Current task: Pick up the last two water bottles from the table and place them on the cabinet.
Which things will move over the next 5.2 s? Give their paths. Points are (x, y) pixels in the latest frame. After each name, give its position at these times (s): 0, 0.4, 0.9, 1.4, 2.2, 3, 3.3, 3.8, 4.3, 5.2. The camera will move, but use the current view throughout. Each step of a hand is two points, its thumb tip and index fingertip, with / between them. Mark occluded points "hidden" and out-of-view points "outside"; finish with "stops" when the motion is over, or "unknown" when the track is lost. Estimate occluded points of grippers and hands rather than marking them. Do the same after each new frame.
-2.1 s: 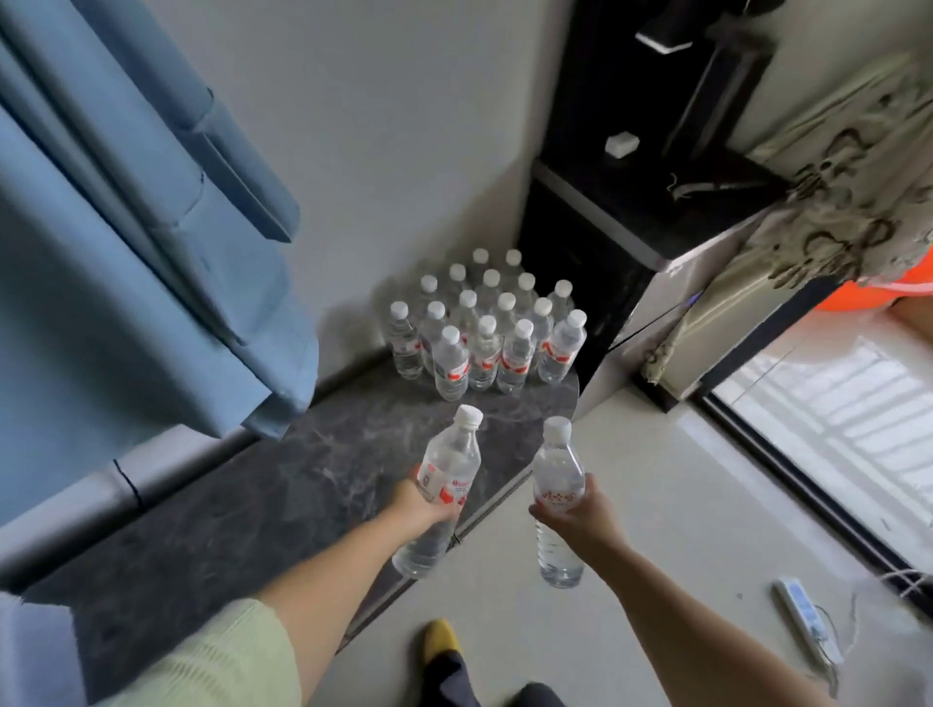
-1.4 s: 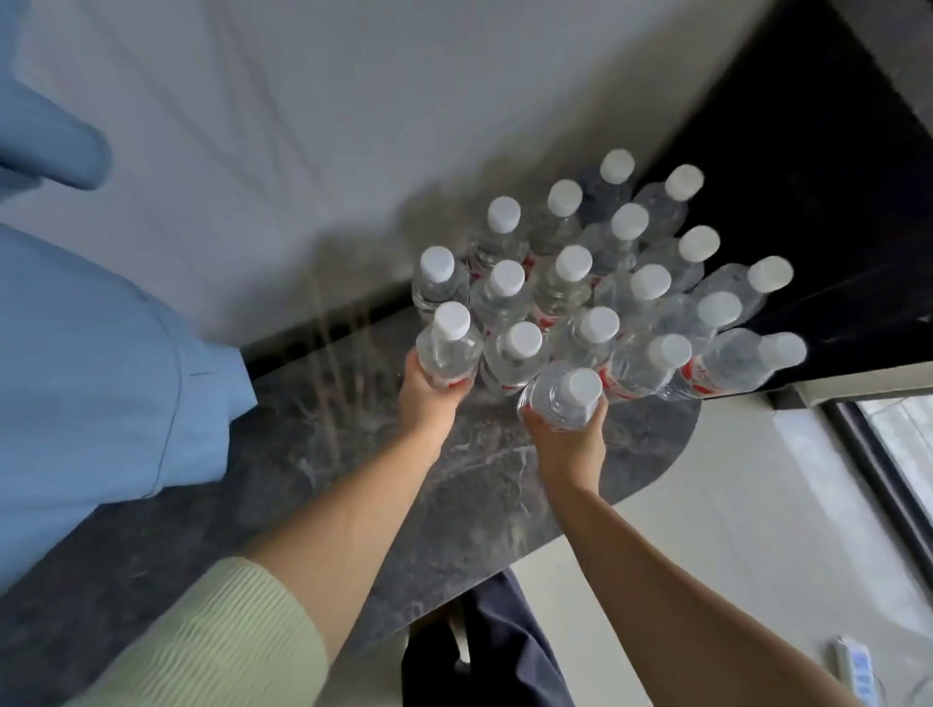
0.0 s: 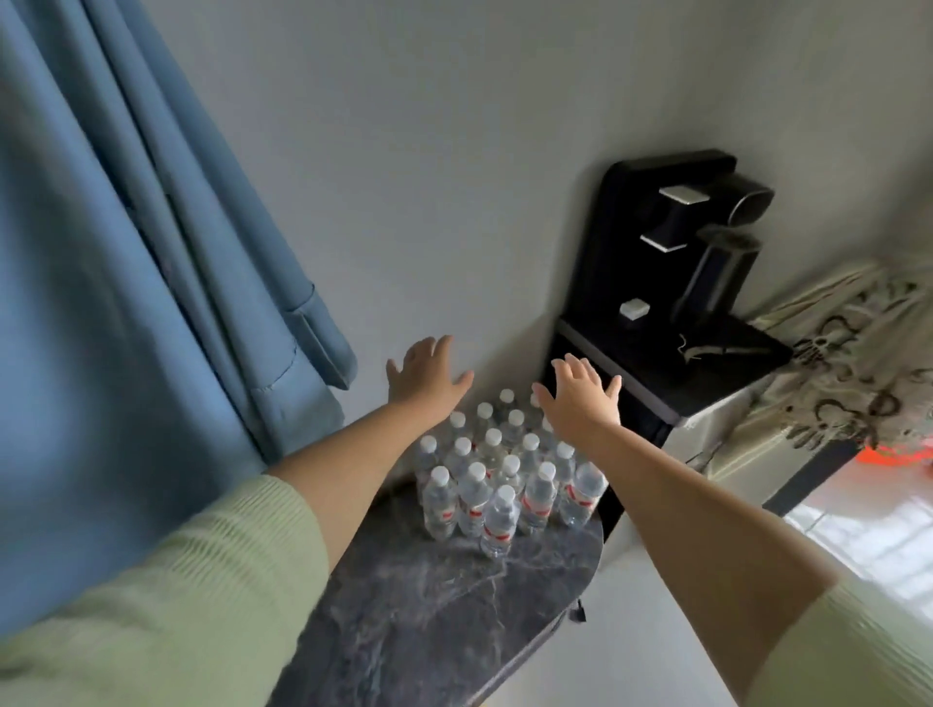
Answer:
left hand: (469, 367)/(449, 334) (471, 350)/(449, 308) (430, 476)/(384, 456) outside unknown
right hand: (538, 380)/(558, 356) (542, 360)/(551, 323) (492, 435)/(478, 397) outside unknown

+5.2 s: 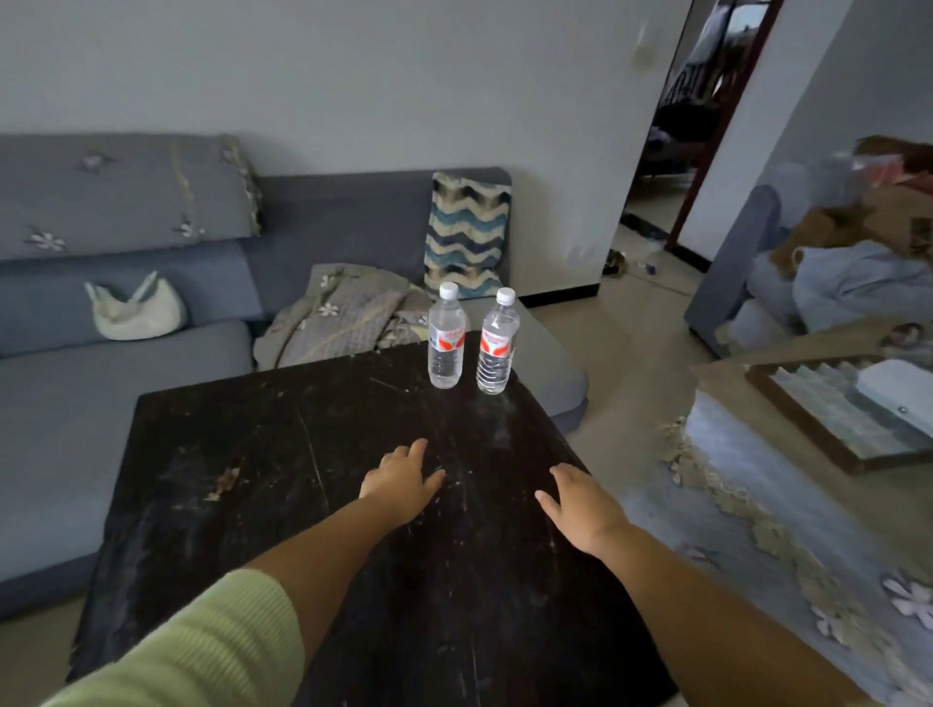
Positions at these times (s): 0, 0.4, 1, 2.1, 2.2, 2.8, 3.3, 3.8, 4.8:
clear water bottle with red label: (446, 337) (446, 337) (445, 337) (466, 492) (487, 500) outside outside hidden hidden
clear water bottle with red label: (497, 343) (497, 343) (495, 336) (563, 503) (590, 520) outside hidden hidden hidden
left hand: (443, 467)/(422, 436) (458, 387)/(419, 364) (465, 348)/(440, 333) (492, 506)/(467, 481) (515, 517)/(495, 492) outside outside unknown
right hand: (539, 487)/(553, 462) (496, 385)/(528, 365) (475, 353)/(498, 339) (536, 509)/(574, 495) (558, 525)/(600, 513) outside unknown

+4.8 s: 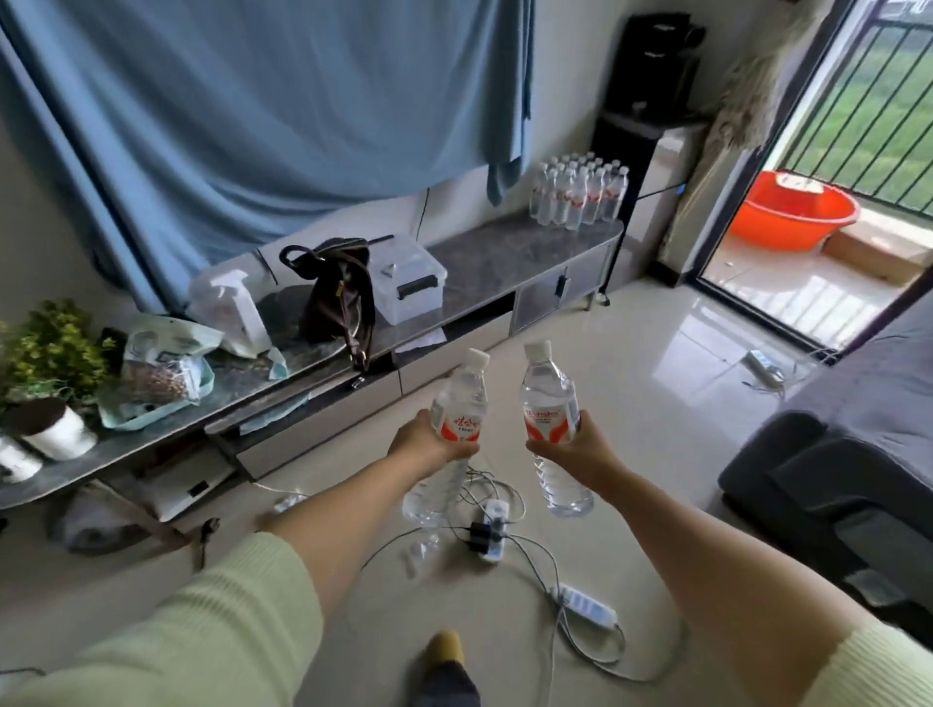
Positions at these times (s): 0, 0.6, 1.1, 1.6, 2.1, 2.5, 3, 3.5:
clear water bottle with red label: (450, 436) (558, 322) (633, 254) (669, 226) (640, 189) (627, 185) (615, 205) (597, 210)
clear water bottle with red label: (555, 430) (664, 350) (724, 268) (744, 235) (702, 184) (672, 174) (639, 196) (613, 205)
left hand: (484, 447)/(449, 425) (589, 328)/(561, 319) (656, 260)/(639, 255) (690, 230)/(676, 230) (655, 190)/(642, 191) (641, 183)/(625, 188) (626, 202)/(607, 206) (606, 209)/(589, 211)
right hand: (527, 450)/(552, 425) (636, 350)/(663, 350) (703, 269)/(720, 269) (727, 237)/(740, 238) (690, 185)/(701, 188) (663, 178)/(670, 178) (637, 199)/(639, 199) (608, 207)/(612, 207)

